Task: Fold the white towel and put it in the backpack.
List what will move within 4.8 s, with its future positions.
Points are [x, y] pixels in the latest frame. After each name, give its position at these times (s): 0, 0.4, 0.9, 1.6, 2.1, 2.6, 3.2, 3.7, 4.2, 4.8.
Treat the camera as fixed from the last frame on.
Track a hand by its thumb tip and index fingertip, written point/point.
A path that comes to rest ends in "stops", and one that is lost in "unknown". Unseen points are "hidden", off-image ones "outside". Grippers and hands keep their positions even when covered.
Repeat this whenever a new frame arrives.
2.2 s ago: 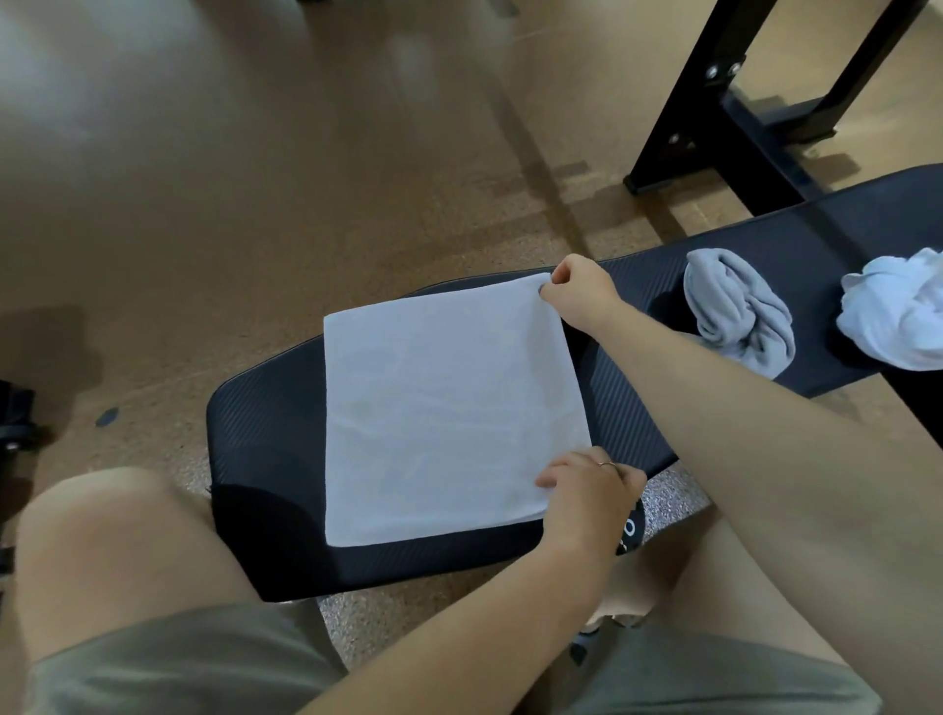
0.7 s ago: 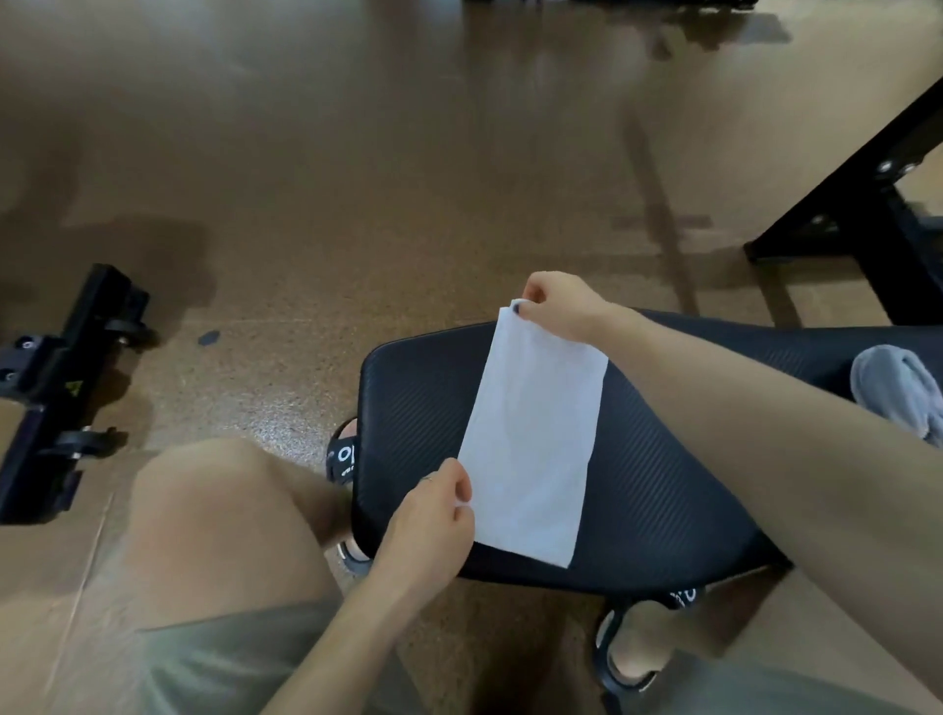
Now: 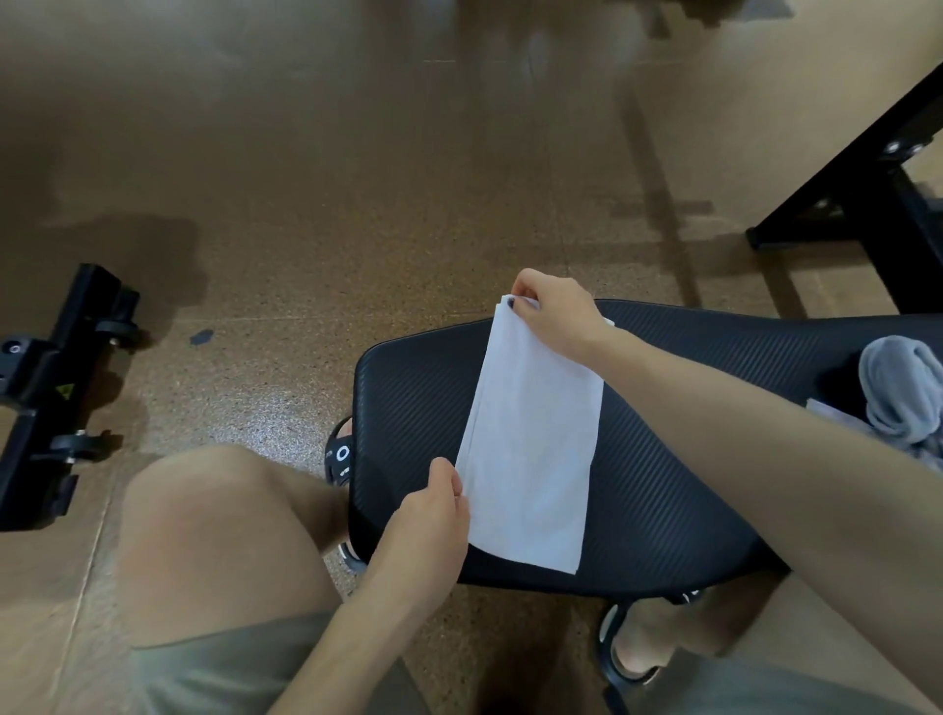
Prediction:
left hand: [457, 491]/[452, 503] [451, 498]/[451, 498] [493, 364]/[480, 365] [495, 344]/[489, 349] [495, 351]/[490, 355] [495, 360]/[490, 357] [491, 358]/[485, 354] [488, 354]/[485, 351] [490, 327]/[504, 320] [491, 317]/[499, 321]
right hand: [521, 295]/[522, 305] [520, 294]/[523, 302] [528, 297]/[524, 304] [534, 295]/[529, 306] [531, 295]/[526, 303] [526, 318]/[528, 300] [460, 476]/[471, 488] [459, 510]/[456, 524] [433, 537]/[447, 517] [456, 513]/[469, 488]

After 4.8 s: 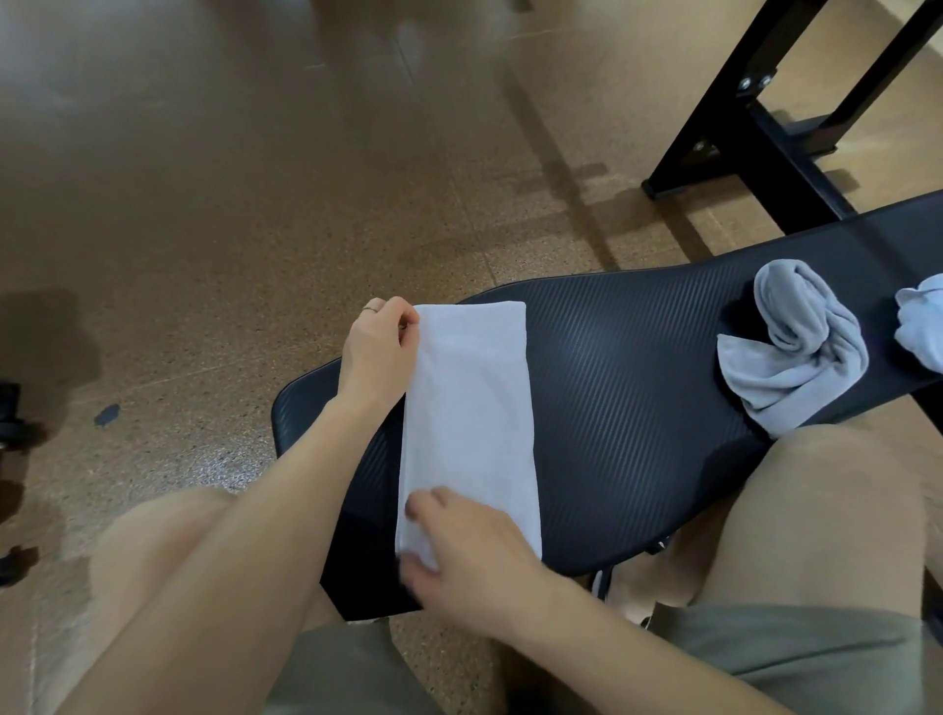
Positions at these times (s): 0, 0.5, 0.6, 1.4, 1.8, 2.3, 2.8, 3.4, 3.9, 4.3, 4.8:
left hand: [404, 327]/[413, 329] [420, 341]/[413, 331] [420, 341]/[414, 329] [417, 388]/[400, 381] [417, 386]/[407, 387] [402, 383]/[399, 390] [396, 427]/[394, 426] [386, 469]/[386, 469] [392, 527]/[417, 484] [445, 569]/[432, 525] [401, 525]/[425, 500]
right hand: [406, 541]/[416, 510] [473, 413]/[498, 359] [472, 375]/[495, 324] [444, 469]/[455, 411] [431, 508]/[439, 444] [413, 535]/[422, 463] [401, 555]/[410, 475] [468, 594]/[466, 513] [515, 564]/[487, 521] [526, 523]/[502, 515] [528, 517]/[482, 472]

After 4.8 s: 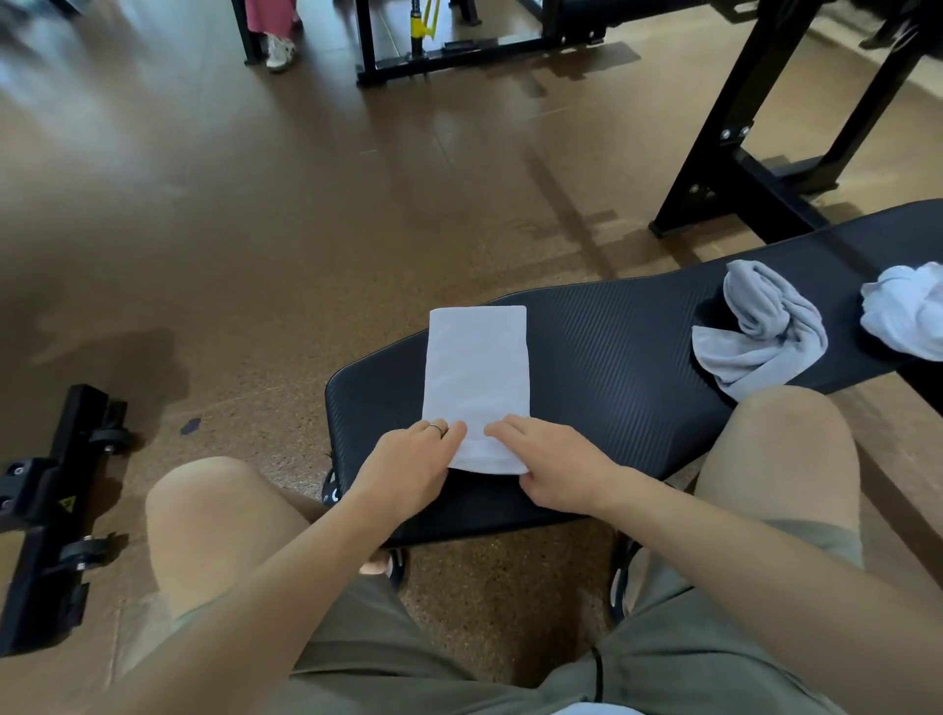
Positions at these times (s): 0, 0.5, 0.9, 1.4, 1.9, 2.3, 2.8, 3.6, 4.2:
white towel: [477, 391] [478, 402] [481, 415] [478, 410] [479, 410] [477, 407] [476, 404] [471, 383] [473, 376]
left hand: [421, 473]/[441, 450] [424, 493]/[447, 479] [451, 466]/[460, 462] [442, 447]/[450, 440] [452, 448]/[450, 452] [438, 458]/[448, 445] [467, 468]/[464, 457] [437, 396]/[432, 396] [439, 423]/[457, 395]
right hand: [524, 464]/[485, 427] [521, 475]/[508, 476] [533, 451]/[531, 458] [531, 424]/[538, 446] [532, 419]/[543, 447] [526, 422]/[538, 424] [523, 476]/[513, 456] [516, 372]/[518, 371] [524, 391]/[516, 376]

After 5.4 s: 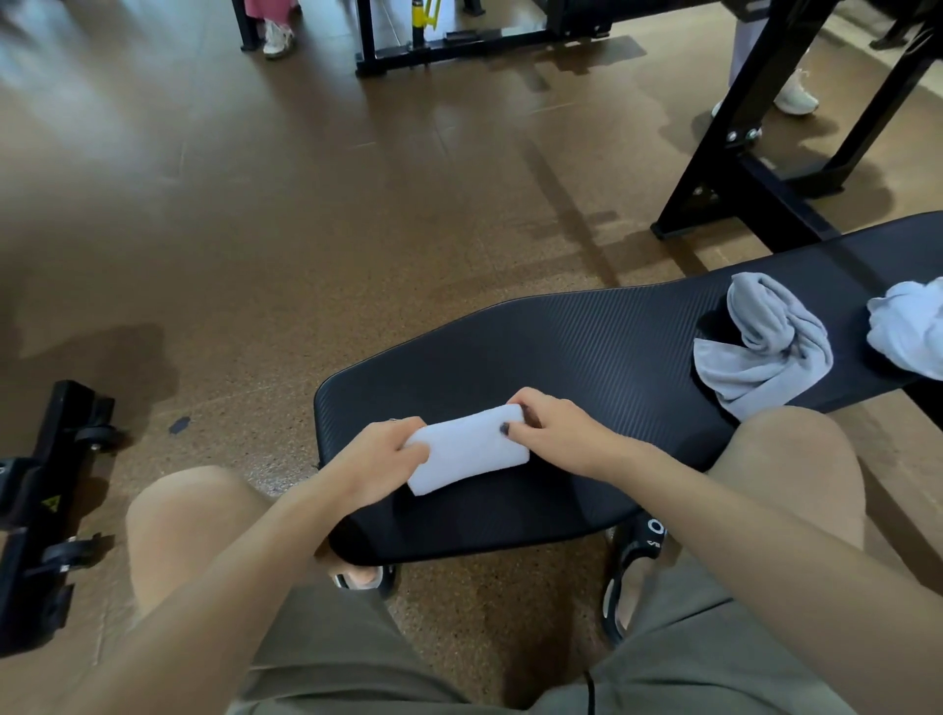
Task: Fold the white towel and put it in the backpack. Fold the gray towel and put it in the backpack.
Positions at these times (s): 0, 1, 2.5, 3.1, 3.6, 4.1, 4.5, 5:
white towel: [467, 448] [511, 450] outside outside outside hidden hidden hidden
gray towel: [766, 345] [766, 345] [766, 345] [766, 345] [766, 345] [766, 345] [766, 347] [748, 336]
left hand: [417, 448]/[417, 457] [498, 470]/[491, 451] outside outside outside [862, 428]/[844, 425] [717, 370]/[704, 351] [748, 297]/[755, 334]
right hand: [504, 423]/[505, 419] [541, 415]/[563, 414] outside outside outside outside/[942, 508] [762, 373]/[802, 355] [721, 328]/[732, 320]

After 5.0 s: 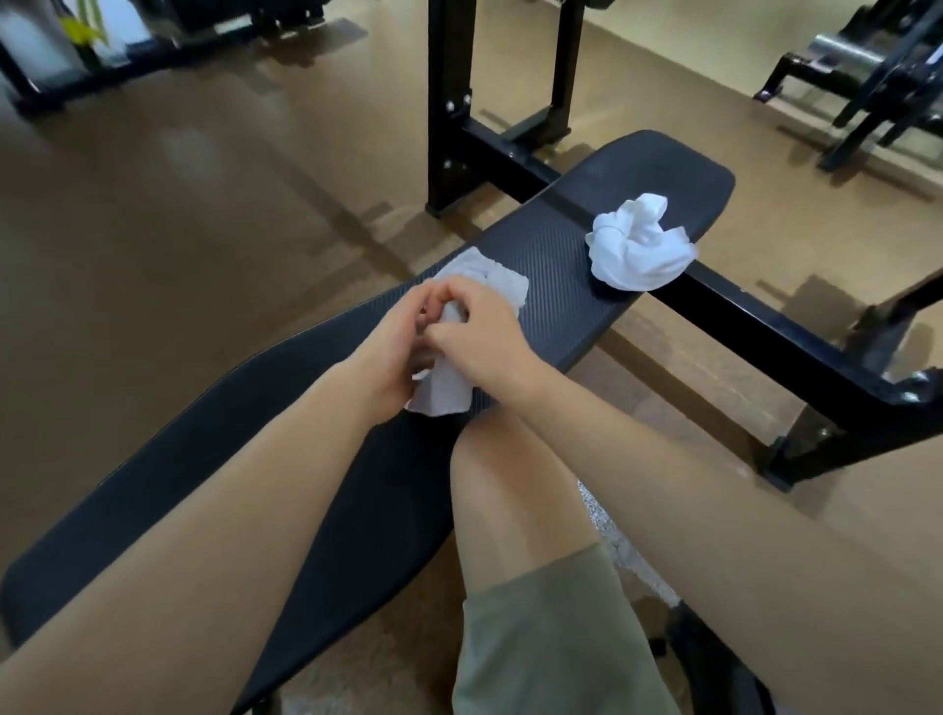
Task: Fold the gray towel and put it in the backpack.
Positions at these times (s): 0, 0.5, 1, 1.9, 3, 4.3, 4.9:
gray towel: [463, 327] [388, 422] [309, 459] [287, 505] [253, 466] [264, 430] [290, 543]
left hand: [445, 290]/[472, 320] [369, 362]/[387, 351] [291, 400]/[322, 397] [136, 471]/[146, 487] [78, 523]/[128, 475] [85, 518]/[108, 512] [159, 692]/[182, 692]
right hand: [433, 331]/[431, 323] [356, 464]/[324, 429] [357, 395]/[338, 434] [389, 417]/[364, 430] [381, 309]/[360, 300] [426, 388]/[406, 378] [435, 512]/[436, 490]

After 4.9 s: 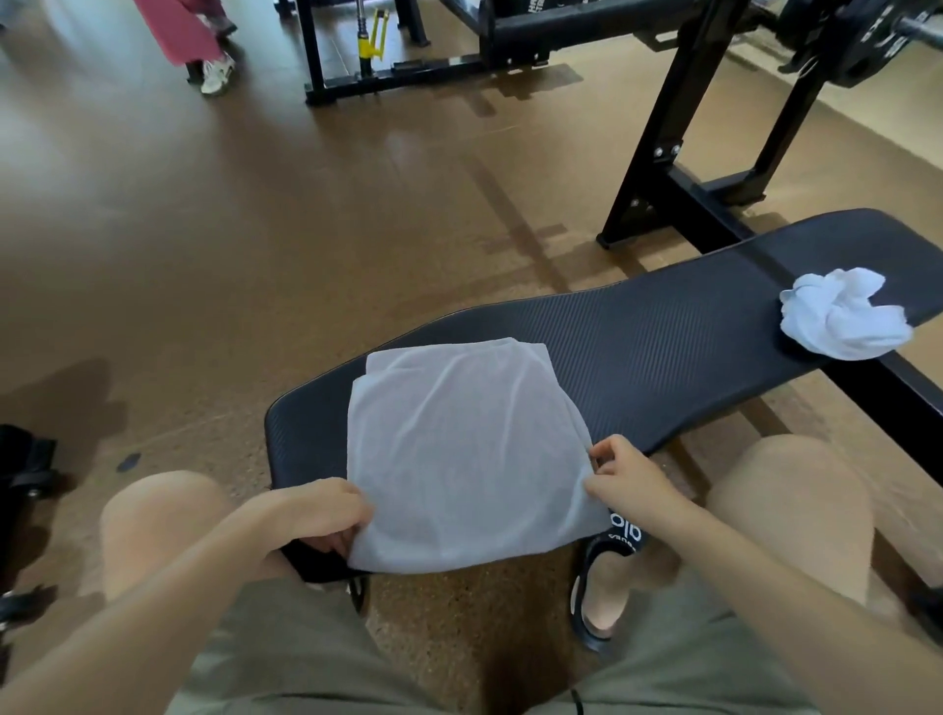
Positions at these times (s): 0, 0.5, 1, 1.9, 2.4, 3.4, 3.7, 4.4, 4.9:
gray towel: [469, 454] [468, 454] [466, 455] [468, 455] [467, 457] [473, 454] [474, 453] [473, 452] [474, 436]
left hand: [360, 519]/[368, 528] [377, 452]/[353, 434] [382, 390]/[360, 355] [386, 397]/[400, 359] [380, 389]/[373, 365] [382, 355]/[385, 359] [378, 355]/[382, 359] [379, 367]/[378, 367] [359, 346]/[361, 347]
right hand: [584, 479]/[589, 462] [562, 445]/[566, 432] [536, 390]/[542, 381] [547, 355]/[548, 342] [500, 416]/[508, 402] [554, 355]/[558, 360] [563, 343]/[559, 350] [559, 344]/[555, 347] [579, 327]/[577, 326]

